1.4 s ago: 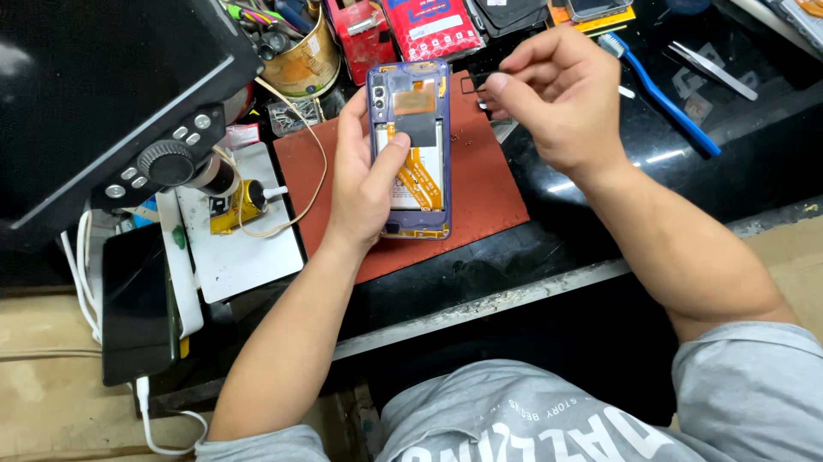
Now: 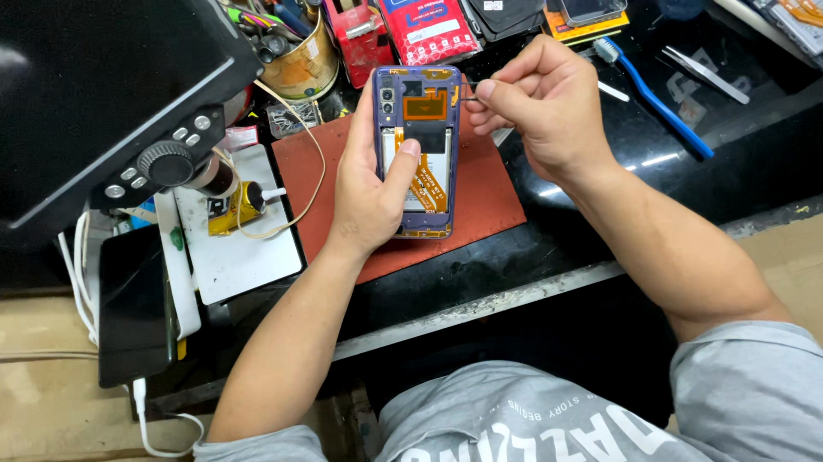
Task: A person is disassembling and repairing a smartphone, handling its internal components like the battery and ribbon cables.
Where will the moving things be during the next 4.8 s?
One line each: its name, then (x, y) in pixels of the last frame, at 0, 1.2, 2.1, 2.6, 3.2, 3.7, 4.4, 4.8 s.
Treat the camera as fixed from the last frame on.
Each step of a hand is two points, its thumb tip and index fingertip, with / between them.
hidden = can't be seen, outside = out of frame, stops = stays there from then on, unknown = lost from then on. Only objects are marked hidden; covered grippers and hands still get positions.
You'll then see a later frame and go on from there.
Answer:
purple smartphone with back cover removed: (418, 151) (416, 148) (375, 118) (367, 111) stops
small dark-handled brush: hidden hidden (549, 114) (538, 111) (553, 84) (504, 134) (481, 133) (495, 120)
white, yellow and blue blade packet: hidden hidden (520, 99) (513, 101) (518, 66) stops
left hand: (411, 143)/(378, 77) (405, 139)/(380, 68) (353, 118)/(333, 87) (347, 116)/(322, 80) (348, 118)/(321, 81) stops
right hand: (479, 87)/(505, 84) (492, 95)/(477, 79) (609, 35)/(607, 36) (544, 134)/(553, 103) (559, 86)/(535, 86) (501, 152)/(488, 135) (478, 145)/(466, 132) (489, 122)/(478, 117)

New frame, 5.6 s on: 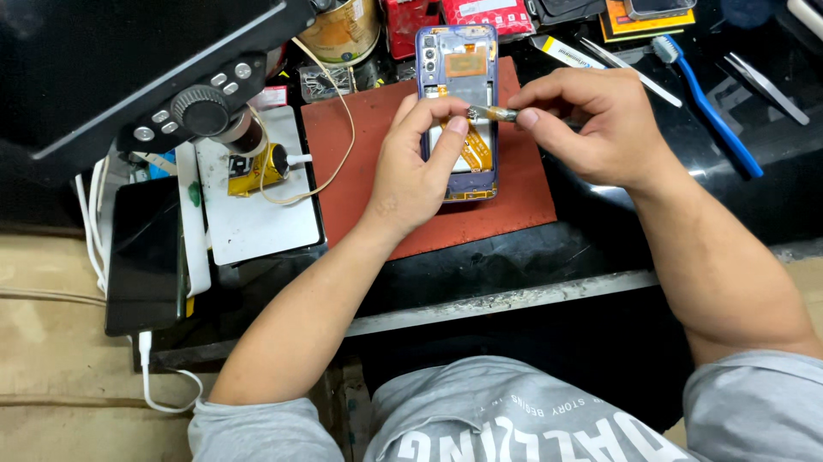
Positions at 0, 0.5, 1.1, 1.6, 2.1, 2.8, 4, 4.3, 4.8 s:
purple smartphone with back cover removed: (458, 114) (452, 111) (445, 105) (440, 104) (448, 103) (450, 102) (458, 98) (460, 98) (454, 98)
small dark-handled brush: (522, 117) (517, 117) (512, 122) (518, 110) (511, 104) (511, 104) (525, 112) (522, 112) (518, 105)
left hand: (460, 123)/(467, 112) (453, 118)/(459, 117) (445, 111)/(456, 106) (438, 118)/(458, 106) (443, 141)/(474, 129) (450, 142)/(474, 134) (452, 157)/(475, 138) (452, 158)/(479, 134) (448, 149)/(471, 121)
right hand: (520, 113)/(514, 106) (516, 113)/(508, 105) (515, 114)/(506, 114) (515, 109)/(515, 102) (516, 106)/(503, 104) (517, 106)/(504, 105) (525, 112)/(515, 76) (511, 119)/(508, 65) (517, 108)/(508, 93)

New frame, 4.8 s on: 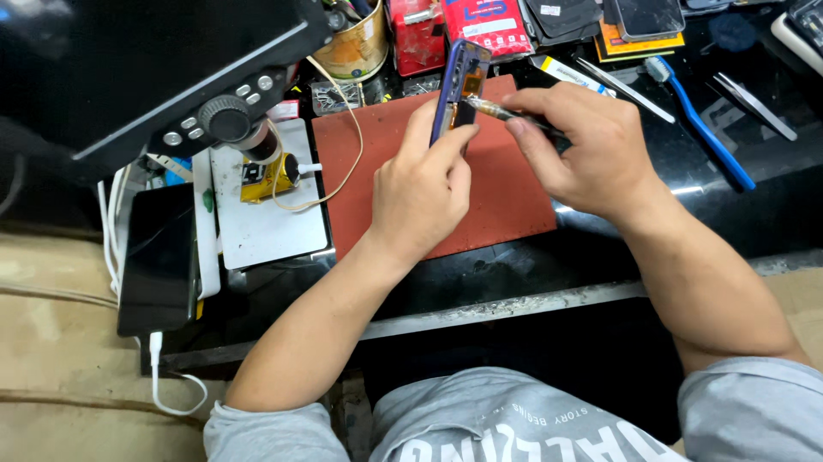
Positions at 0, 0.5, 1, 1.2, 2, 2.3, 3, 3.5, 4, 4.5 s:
purple smartphone with back cover removed: (458, 110) (453, 123) (448, 121) (448, 120) (443, 118) (443, 117) (439, 109) (451, 102) stops
small dark-handled brush: (518, 117) (510, 124) (503, 128) (506, 128) (505, 131) (506, 133) (531, 109) stops
left hand: (452, 158)/(474, 131) (454, 124)/(464, 121) (451, 123)/(458, 128) (447, 121)/(456, 127) (444, 120)/(452, 124) (445, 119)/(453, 123) (434, 134)/(466, 118) (445, 144)/(474, 128) stops
right hand: (517, 119)/(509, 106) (508, 125)/(503, 118) (502, 131)/(494, 127) (501, 129)/(497, 120) (510, 135)/(497, 128) (511, 135)/(500, 131) (538, 112)/(528, 102) (541, 105)/(526, 98) (534, 109)/(523, 85) (530, 103)/(529, 81)

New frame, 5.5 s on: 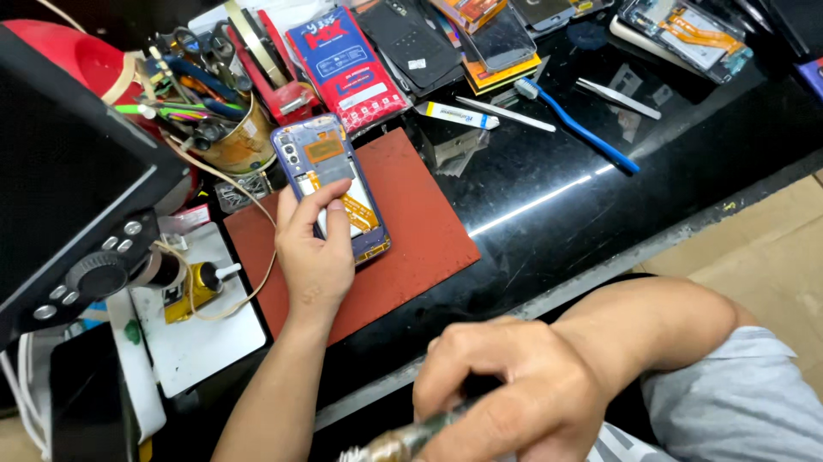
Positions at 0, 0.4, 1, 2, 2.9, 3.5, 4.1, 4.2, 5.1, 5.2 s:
purple smartphone with back cover removed: (331, 190) (328, 189) (317, 191) (314, 188) (317, 190) (325, 185) (345, 185) stops
small dark-handled brush: (431, 430) (415, 315) (386, 186) (392, 189) (387, 196) (398, 171) (390, 192) stops
left hand: (332, 204)/(347, 185) (331, 200)/(342, 183) (334, 198)/(332, 181) (323, 196)/(334, 195) (329, 198)/(339, 193) (332, 218)/(351, 190) (352, 235)/(367, 207) (353, 238)/(368, 207) (358, 237)/(374, 222) (357, 238)/(375, 219)
right hand: outside/(427, 454) (445, 377)/(411, 346) (380, 193)/(375, 181) (391, 189)/(384, 184) (388, 196)/(377, 196) (398, 171)/(397, 178) (392, 190)/(388, 192) (392, 190)/(388, 190) (393, 189)/(386, 180) (391, 197)/(385, 181)

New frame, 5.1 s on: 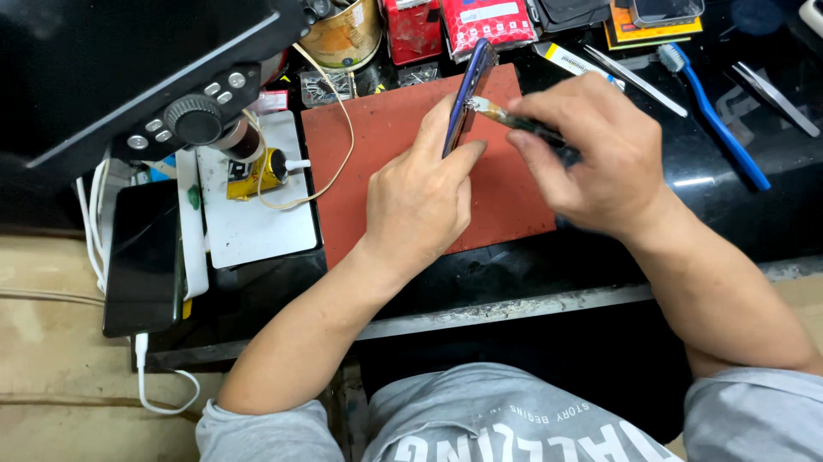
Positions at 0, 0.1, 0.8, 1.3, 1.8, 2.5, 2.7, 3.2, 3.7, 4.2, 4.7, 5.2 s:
purple smartphone with back cover removed: (465, 105) (463, 106) (450, 124) (444, 118) (442, 115) (405, 79) (408, 81) (425, 70) (422, 71) (417, 81) (439, 101) (441, 100)
small dark-handled brush: (522, 124) (517, 121) (503, 132) (509, 129) (508, 135) (496, 149) (493, 149) (492, 148) (491, 148) (492, 151) (514, 124) (509, 131)
left hand: (451, 167)/(473, 156) (449, 168)/(476, 153) (448, 125)/(459, 123) (444, 122)/(454, 128) (445, 121)/(455, 122) (402, 104)/(395, 46) (407, 106)/(403, 48) (430, 124)/(431, 60) (429, 124)/(430, 61) (438, 124)/(429, 66) (447, 123)/(457, 109) (450, 127)/(457, 119)
right hand: (516, 124)/(514, 109) (513, 131)/(511, 111) (505, 137)/(496, 125) (513, 134)/(504, 119) (514, 140)/(504, 126) (499, 150)/(491, 144) (496, 150)/(487, 140) (478, 166)/(477, 124) (493, 148)/(479, 123) (487, 151)/(478, 120) (517, 129)/(516, 111) (510, 129)/(500, 132)

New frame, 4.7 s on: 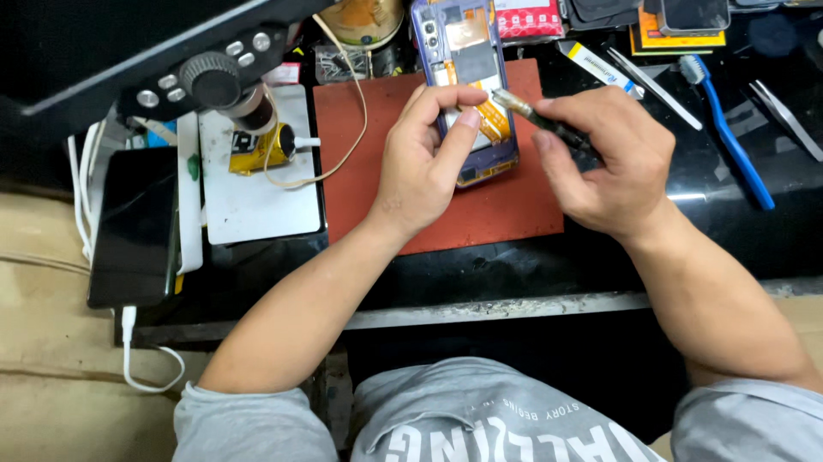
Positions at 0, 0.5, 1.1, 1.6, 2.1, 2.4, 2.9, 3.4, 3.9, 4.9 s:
purple smartphone with back cover removed: (465, 90) (467, 89) (465, 90) (463, 84) (461, 83) (444, 72) (442, 65) (456, 61) (457, 62) (464, 94)
small dark-handled brush: (540, 121) (535, 128) (523, 126) (532, 131) (533, 130) (537, 136) (508, 152) (509, 158) (505, 156) (522, 125)
left hand: (472, 113)/(482, 100) (474, 118)/(481, 110) (476, 118)/(481, 119) (469, 112)/(478, 112) (473, 113)/(480, 110) (447, 103)/(452, 54) (430, 101)/(436, 33) (452, 116)/(464, 48) (455, 119)/(464, 48) (471, 117)/(478, 115)
right hand: (542, 126)/(544, 108) (535, 126)/(526, 128) (533, 131)/(509, 133) (545, 133)/(534, 123) (545, 136)/(534, 126) (546, 136)/(543, 132) (511, 151)/(507, 149) (505, 159)/(493, 128) (507, 151)/(493, 128) (520, 133)/(521, 118)

